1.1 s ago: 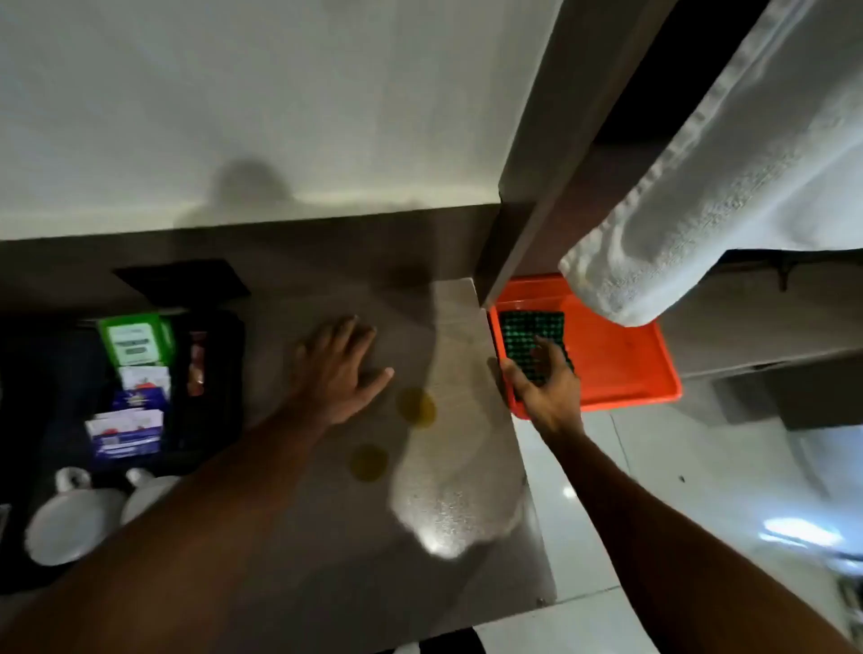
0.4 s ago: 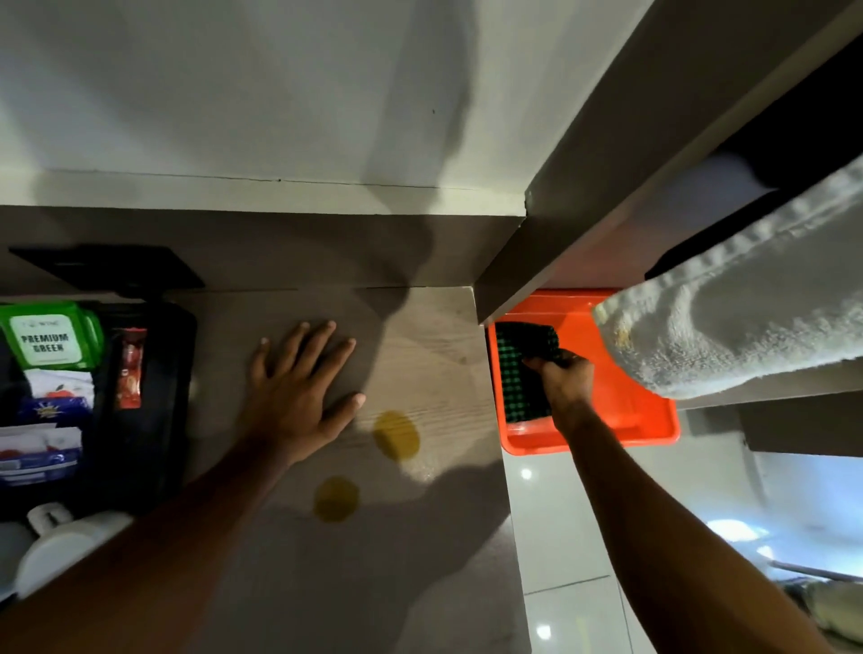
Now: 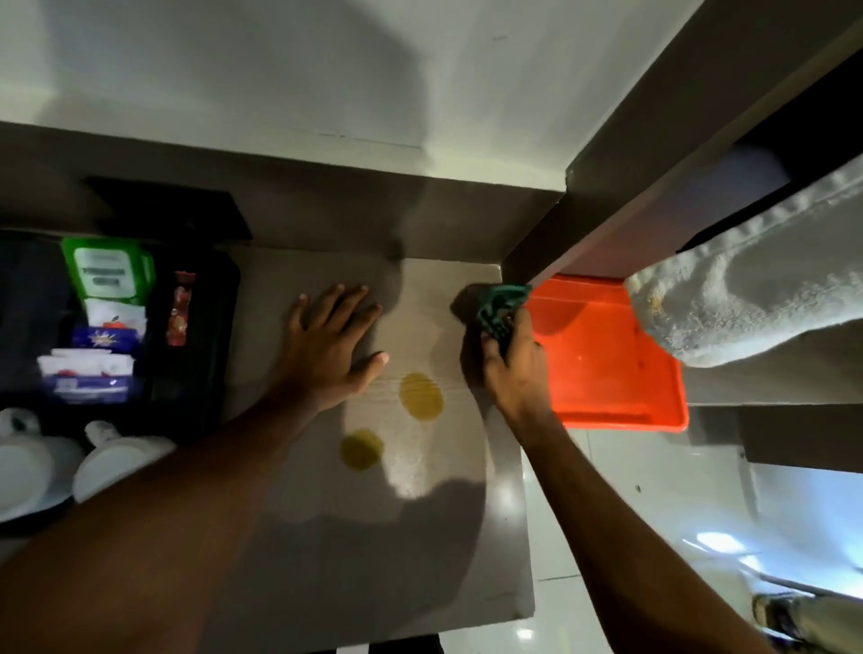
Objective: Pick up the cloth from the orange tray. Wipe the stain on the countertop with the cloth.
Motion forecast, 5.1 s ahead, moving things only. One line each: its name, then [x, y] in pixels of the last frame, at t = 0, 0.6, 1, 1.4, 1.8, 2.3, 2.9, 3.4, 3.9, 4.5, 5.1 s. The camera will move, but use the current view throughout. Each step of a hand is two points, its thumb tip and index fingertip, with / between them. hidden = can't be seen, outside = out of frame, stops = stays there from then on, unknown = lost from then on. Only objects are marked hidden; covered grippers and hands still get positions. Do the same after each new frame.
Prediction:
green checkered cloth: [502, 313] [440, 355] [448, 344] [449, 360] [448, 415] [442, 372] [457, 398] [487, 532] [396, 481] [416, 583] [403, 565]
left hand: [381, 358]/[373, 311] [297, 518]/[293, 461] [286, 554]/[282, 491] [285, 557]/[283, 496] [286, 555]/[282, 492] [285, 554]/[282, 494] [284, 555]/[281, 494] [283, 556]/[278, 499] [282, 552]/[274, 499] [281, 562]/[283, 498] [267, 597]/[264, 525]
right hand: [490, 342]/[502, 309] [386, 342]/[399, 306] [399, 333]/[411, 297] [402, 356]/[409, 316] [409, 450]/[392, 403] [404, 407]/[392, 366] [400, 397]/[416, 353] [434, 569]/[433, 515] [325, 497]/[345, 444] outside/[371, 547] outside/[369, 577]

